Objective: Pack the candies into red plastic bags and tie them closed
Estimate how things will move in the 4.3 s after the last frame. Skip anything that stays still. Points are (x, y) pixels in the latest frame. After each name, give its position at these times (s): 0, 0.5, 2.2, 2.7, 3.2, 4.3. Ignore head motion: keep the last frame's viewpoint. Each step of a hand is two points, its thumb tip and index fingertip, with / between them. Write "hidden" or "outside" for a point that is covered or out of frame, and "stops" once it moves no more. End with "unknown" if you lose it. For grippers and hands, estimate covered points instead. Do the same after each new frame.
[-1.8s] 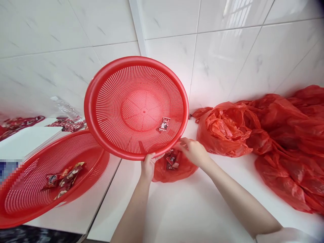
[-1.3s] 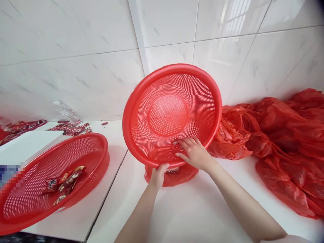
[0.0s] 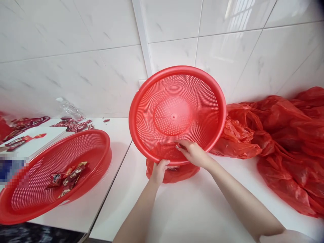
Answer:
red plastic colander basket: (177, 116) (132, 107) (16, 230) (43, 196) (60, 174) (60, 174)
red plastic bag: (174, 172) (174, 172) (174, 172) (174, 172) (174, 172) (192, 170)
red wrapped candy: (179, 146) (172, 157) hidden hidden hidden hidden
left hand: (169, 159)/(168, 150) (145, 153)/(144, 143) unknown
right hand: (179, 148)/(173, 144) (179, 146)/(175, 139) (116, 206)/(116, 215) unknown

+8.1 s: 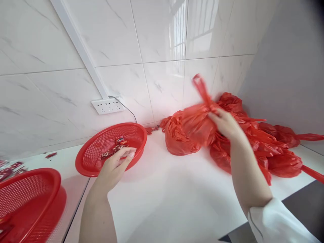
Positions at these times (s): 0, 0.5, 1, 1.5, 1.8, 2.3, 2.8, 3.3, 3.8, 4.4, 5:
red plastic bag: (199, 122) (238, 130) hidden hidden hidden hidden hidden hidden hidden hidden hidden
red plastic bag: hidden hidden hidden (163, 140) (164, 143) (169, 134) (103, 147) (149, 164) (166, 170) (159, 162) (155, 173)
bundle of red plastic bags: (180, 135) (180, 135) (178, 135) (160, 144) (163, 147) (164, 153) (166, 150) (178, 131) stops
left hand: (134, 154)/(136, 149) (137, 155)/(140, 152) (141, 156)/(143, 152) (163, 159)/(159, 157) (160, 157)/(153, 150) (158, 155)/(150, 138) (102, 147)/(103, 141) (143, 151)/(142, 146) (146, 162)/(152, 159) (149, 167)/(150, 171) (145, 192)/(150, 159)
right hand: (209, 114)/(209, 117) (227, 112)/(230, 116) (182, 140)/(183, 136) (168, 135)/(165, 136) (173, 141)/(169, 138) (180, 126)/(177, 129) (161, 165)/(155, 163) (159, 149)/(158, 150) (167, 136)/(169, 145) (181, 134)/(186, 141) (162, 174)/(159, 174)

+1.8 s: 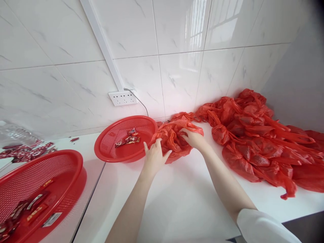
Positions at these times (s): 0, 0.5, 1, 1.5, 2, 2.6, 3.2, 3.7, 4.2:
red plastic bag: (175, 137) (182, 128) (119, 135) (160, 156) (176, 163) (169, 155) (165, 165) (163, 176) (159, 170)
bundle of red plastic bags: (175, 140) (177, 147) (177, 144) (191, 126) stops
left hand: (170, 150)/(163, 143) (170, 148)/(162, 131) (118, 135)/(119, 130) (155, 143)/(154, 137) (159, 153)/(164, 151) (160, 159)/(160, 162) (155, 182)/(161, 151) (160, 201)/(154, 163) (158, 179)/(164, 175)
right hand: (184, 136)/(180, 133) (194, 121)/(190, 124) (171, 158)/(165, 155) (172, 142)/(170, 143) (179, 130)/(181, 139) (194, 129)/(199, 137) (172, 167)/(168, 166) (169, 188)/(167, 188) unknown

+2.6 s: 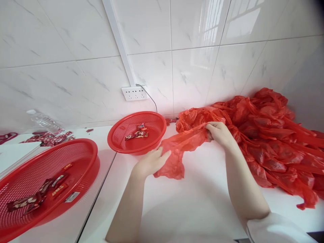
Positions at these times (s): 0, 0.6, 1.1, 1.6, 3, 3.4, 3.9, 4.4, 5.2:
red plastic colander basket: (137, 132) (137, 132) (137, 132) (137, 132) (137, 132) (133, 133) (137, 123) (147, 123) (139, 119)
red plastic bag: (177, 150) (172, 159) (170, 169) (167, 163) (164, 165) stops
dark red wrapped candy: hidden hidden hidden hidden hidden hidden (156, 145) (161, 150) (162, 164)
left hand: (168, 153)/(168, 157) (162, 174)/(169, 146) (166, 192)/(162, 156) (165, 172)/(170, 169) (137, 150)/(146, 149) (143, 152)/(145, 148) (147, 156)/(150, 151) (153, 156)/(156, 151) (150, 156)/(151, 151)
right hand: (203, 126)/(208, 134) (179, 162)/(175, 161) (176, 181)/(174, 181) unknown

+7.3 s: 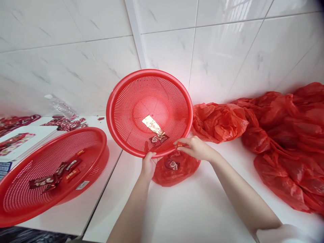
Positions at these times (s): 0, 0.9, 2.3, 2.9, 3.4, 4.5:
red plastic colander basket: (150, 113) (147, 113) (141, 110) (143, 114) (135, 113) (151, 111)
gold candy packet: (152, 125) (152, 125) (152, 125) (152, 125) (152, 125) (179, 133)
small red wrapped candy: (177, 146) (175, 154) hidden hidden hidden hidden
dark red wrapped candy: (163, 139) (163, 139) (163, 139) (174, 146) (175, 148) hidden
left hand: (156, 152)/(159, 146) (157, 152)/(160, 146) (156, 152)/(157, 143) (155, 152)/(157, 148) (150, 151)/(151, 149) (159, 154)/(161, 148)
right hand: (178, 149)/(173, 147) (177, 156)/(175, 153) (178, 141)/(177, 141) (175, 147)/(169, 143) (174, 145)/(172, 143) (180, 136)/(175, 134)

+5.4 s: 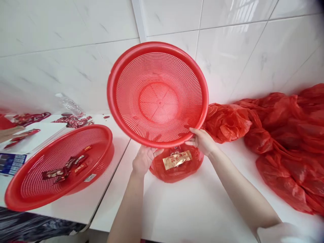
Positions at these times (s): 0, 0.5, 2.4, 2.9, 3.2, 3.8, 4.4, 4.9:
red plastic colander basket: (60, 167) (66, 165) (147, 123) stops
red plastic colander basket: (158, 95) (187, 83) (60, 168) stops
red plastic bag: (176, 163) (176, 163) (176, 163) (176, 163) (180, 166) (182, 166) (190, 164) (185, 154)
left hand: (146, 147)/(148, 140) (115, 147)/(114, 146) (162, 147)/(162, 141) (161, 146)/(160, 143) (165, 160)/(157, 148) (154, 162)/(153, 166) (145, 128)/(150, 124) (170, 131)/(173, 122)
right hand: (188, 129)/(185, 129) (201, 122)/(198, 121) (99, 164)/(99, 167) unknown

